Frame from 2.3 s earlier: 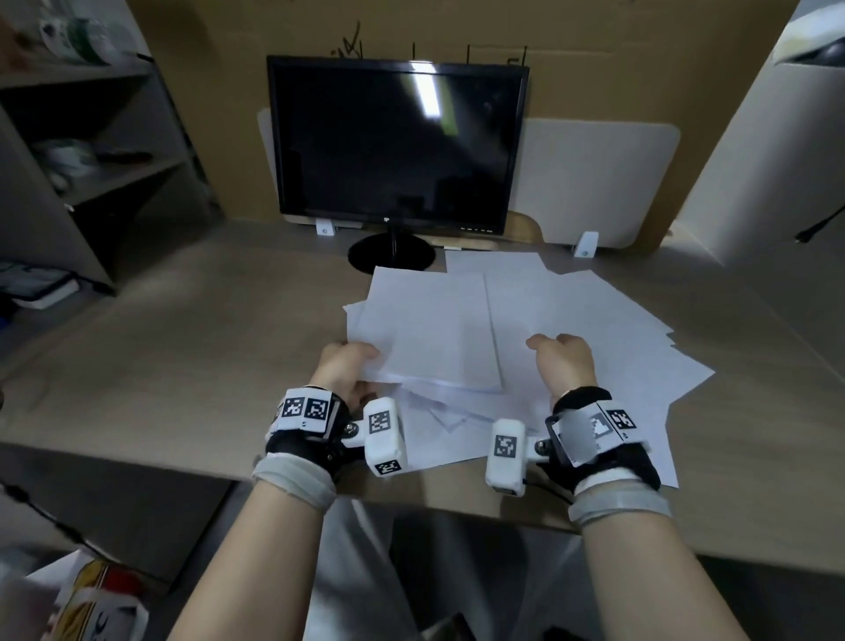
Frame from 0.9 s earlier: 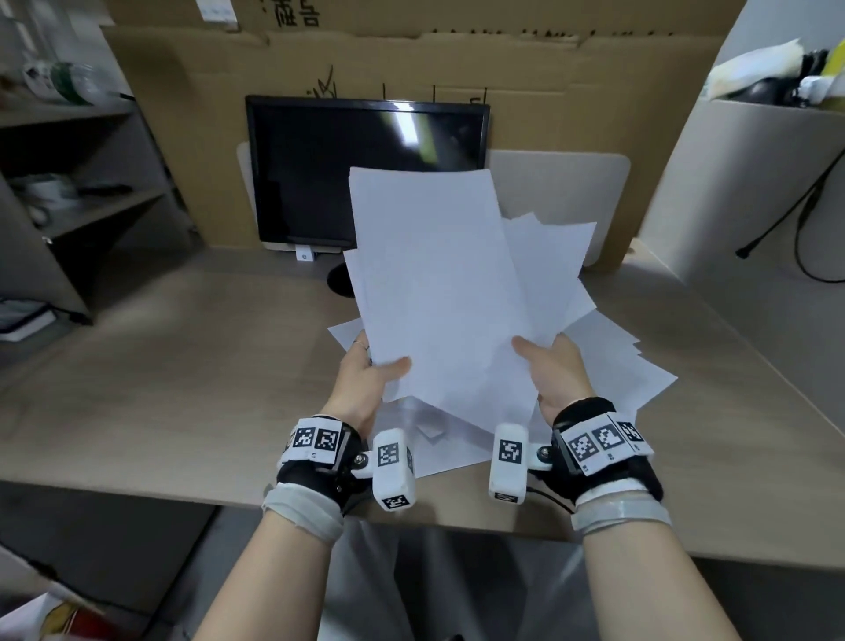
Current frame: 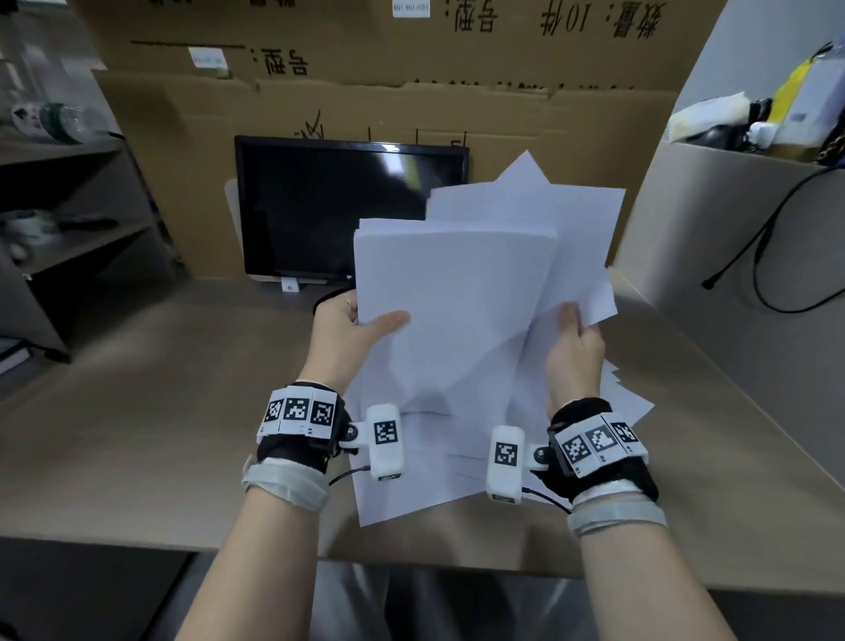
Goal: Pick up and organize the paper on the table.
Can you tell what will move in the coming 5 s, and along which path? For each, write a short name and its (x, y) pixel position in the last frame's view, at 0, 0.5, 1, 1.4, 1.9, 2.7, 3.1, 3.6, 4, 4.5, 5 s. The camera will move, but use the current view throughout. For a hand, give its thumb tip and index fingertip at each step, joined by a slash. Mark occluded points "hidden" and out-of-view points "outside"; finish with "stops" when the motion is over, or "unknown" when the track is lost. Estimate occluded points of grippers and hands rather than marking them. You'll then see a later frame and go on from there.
stack of white paper sheets: (456, 317) (450, 309) (443, 313) (443, 312) (447, 315) (439, 298) (474, 349) (485, 381) (495, 380) (519, 375) (562, 369)
left hand: (403, 316)/(398, 300) (395, 291)/(391, 283) (408, 321)/(392, 305) (406, 335)/(397, 325) (417, 317)/(399, 300) (406, 346)/(403, 343) (413, 372)/(414, 371) (421, 374)/(408, 388) (440, 382)/(437, 391) (440, 370)/(448, 389) (468, 389)/(471, 395)
right hand: (571, 303)/(566, 293) (543, 289)/(535, 298) (519, 336)/(509, 343) (484, 307)/(494, 319) (486, 316)/(510, 307) (469, 361)/(468, 357) (512, 377)/(508, 380) (528, 403)/(529, 409) (541, 402)/(545, 406) (565, 405)/(563, 406) (604, 397)/(603, 402)

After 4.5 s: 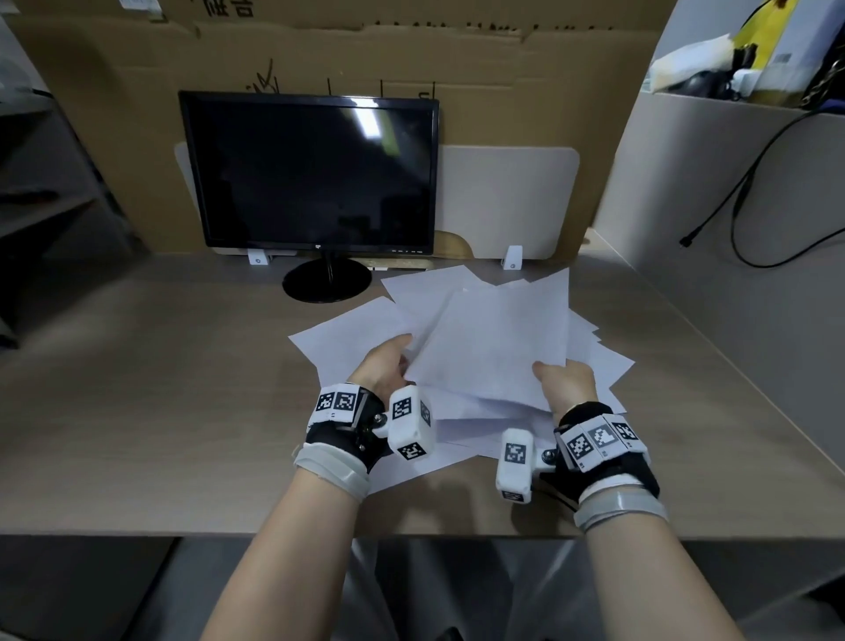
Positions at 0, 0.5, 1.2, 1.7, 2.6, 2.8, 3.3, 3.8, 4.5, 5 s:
stack of white paper sheets: (494, 341) (537, 334) (467, 328) (507, 321) (521, 314) (517, 308) (509, 316) (478, 329) (461, 340) (427, 357)
left hand: (412, 340)/(421, 358) (442, 358)/(446, 364) (353, 335)/(375, 360) (413, 371)/(417, 372) (410, 329)/(412, 335) (403, 337)/(409, 332) (429, 317)/(431, 335) (455, 334)/(434, 342) (412, 355)/(401, 360) (391, 374)/(381, 370)
right hand: (540, 370)/(539, 371) (579, 360)/(578, 365) (502, 352)/(497, 347) (536, 348)/(533, 345) (553, 333)/(556, 330) (550, 327)/(551, 322) (551, 331)/(550, 328) (517, 336)/(520, 334) (525, 339)/(537, 362) (491, 378)/(498, 370)

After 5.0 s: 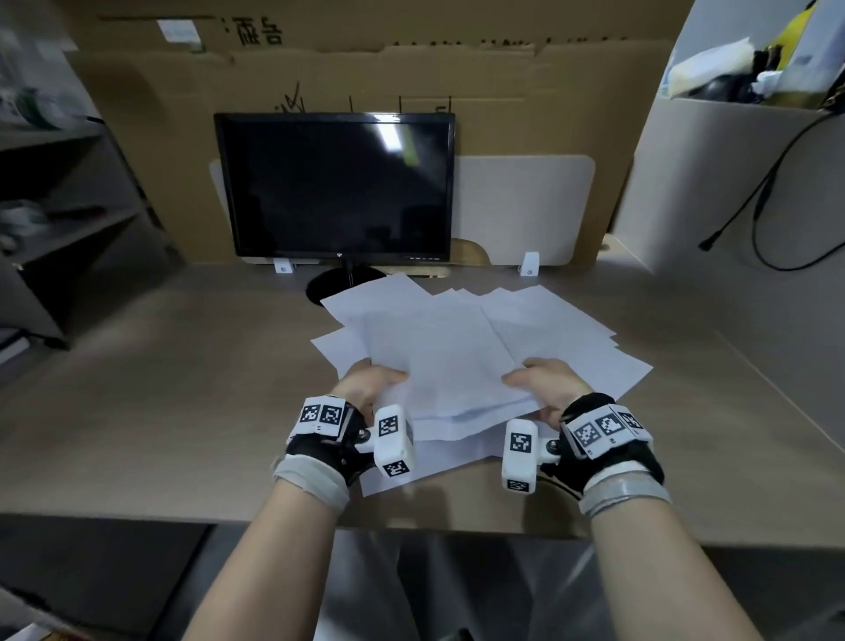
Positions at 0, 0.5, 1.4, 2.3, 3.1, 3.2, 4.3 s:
stack of white paper sheets: (442, 359) (459, 304) (436, 278) (445, 291) (443, 290) (443, 287) (424, 239)
left hand: (408, 375)/(398, 372) (419, 356)/(407, 319) (388, 287)/(373, 273) (406, 282)/(391, 271) (403, 284)/(392, 274) (399, 279)/(389, 268) (378, 274)/(372, 266)
right hand: (505, 381)/(513, 372) (533, 372)/(533, 349) (532, 308)/(523, 311) (501, 296)/(514, 289) (487, 309)/(506, 276) (484, 305)/(504, 273) (468, 289)/(471, 261)

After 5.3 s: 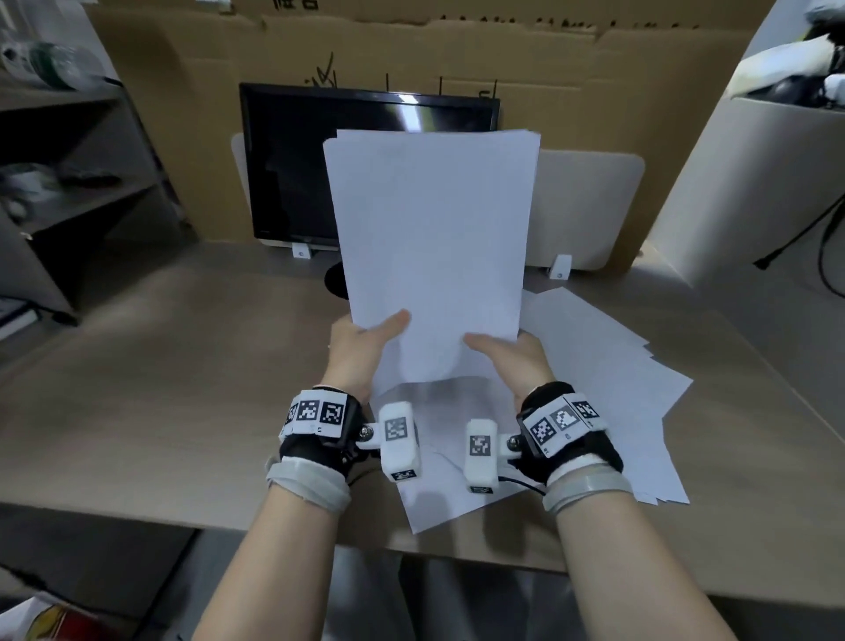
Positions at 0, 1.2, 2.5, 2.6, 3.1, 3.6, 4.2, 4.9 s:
stack of white paper sheets: (433, 260) (590, 391) (659, 343) (661, 339) (765, 312) (749, 309) (595, 323) (545, 280)
left hand: (409, 317)/(400, 310) (526, 396)/(539, 389) (558, 367)/(516, 361) (553, 362)/(510, 359) (578, 348)/(542, 368) (591, 320)/(594, 318) (517, 326)/(525, 328) (491, 307)/(469, 291)
right hand: (469, 338)/(475, 328) (640, 424)/(641, 423) (729, 409)/(734, 375) (732, 409)/(738, 376) (812, 395)/(835, 361) (785, 389)/(806, 363) (632, 377)/(645, 354) (598, 358)/(615, 339)

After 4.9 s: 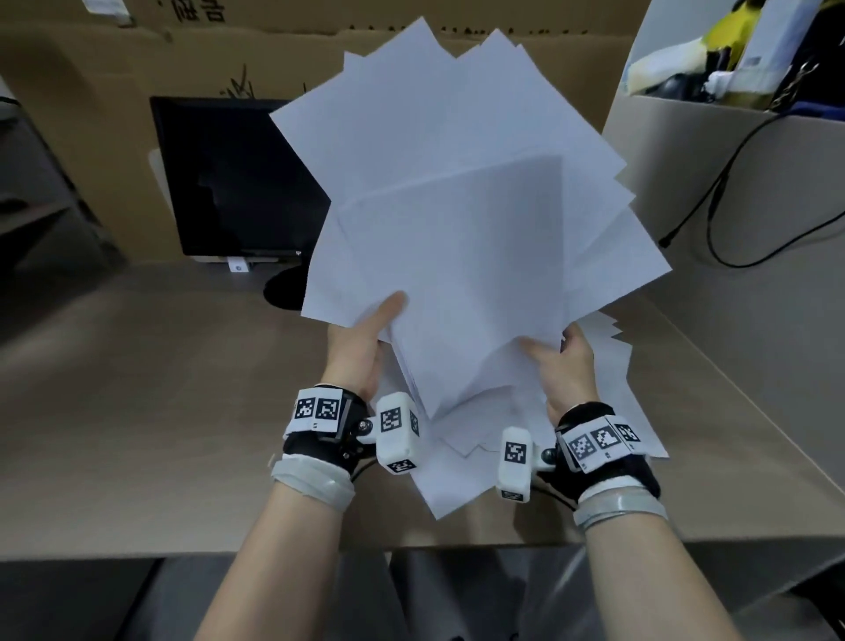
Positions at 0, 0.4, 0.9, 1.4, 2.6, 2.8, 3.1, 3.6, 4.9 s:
stack of white paper sheets: (462, 271) (454, 276) (468, 284) (467, 281) (471, 292) (474, 291) (475, 291) (462, 291) (435, 289)
left hand: (411, 301)/(392, 288) (403, 294)/(384, 279) (401, 285)/(375, 262) (391, 304)/(378, 307) (393, 314)/(367, 298) (395, 309)/(368, 286) (407, 316)/(390, 310) (400, 291)/(363, 304) (387, 289)/(369, 292)
right hand: (519, 340)/(533, 321) (521, 321)/(549, 334) (512, 301)/(552, 298) (515, 307)/(540, 311) (538, 289)/(570, 278) (584, 288)/(582, 283) (591, 308)/(576, 303) (590, 304)/(619, 282) (557, 291)/(564, 316)

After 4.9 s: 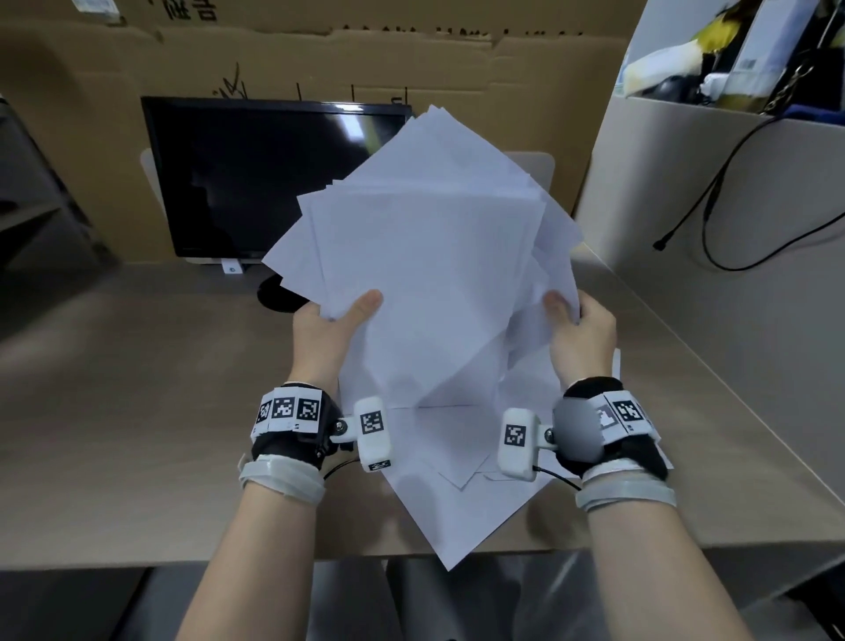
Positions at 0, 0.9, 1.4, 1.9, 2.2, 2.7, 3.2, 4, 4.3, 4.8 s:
stack of white paper sheets: (429, 293) (407, 363) (406, 366) (414, 361) (412, 355) (432, 329) (432, 353) (431, 335) (427, 346) (417, 340)
left hand: (380, 293)/(363, 296) (359, 349)/(357, 368) (345, 369)/(337, 369) (360, 374)/(360, 368) (369, 373)/(369, 376) (385, 367)/(381, 369) (397, 379)/(395, 374) (380, 360)/(378, 353) (383, 366)/(390, 365) (367, 359)/(370, 356)
right hand: (552, 295)/(559, 321) (496, 362)/(509, 363) (474, 370)/(485, 379) (477, 338)/(491, 353) (475, 355)/(479, 359) (488, 303)/(491, 308) (513, 363)/(517, 362) (540, 369)/(543, 365) (520, 388)/(520, 391) (486, 349)/(503, 374)

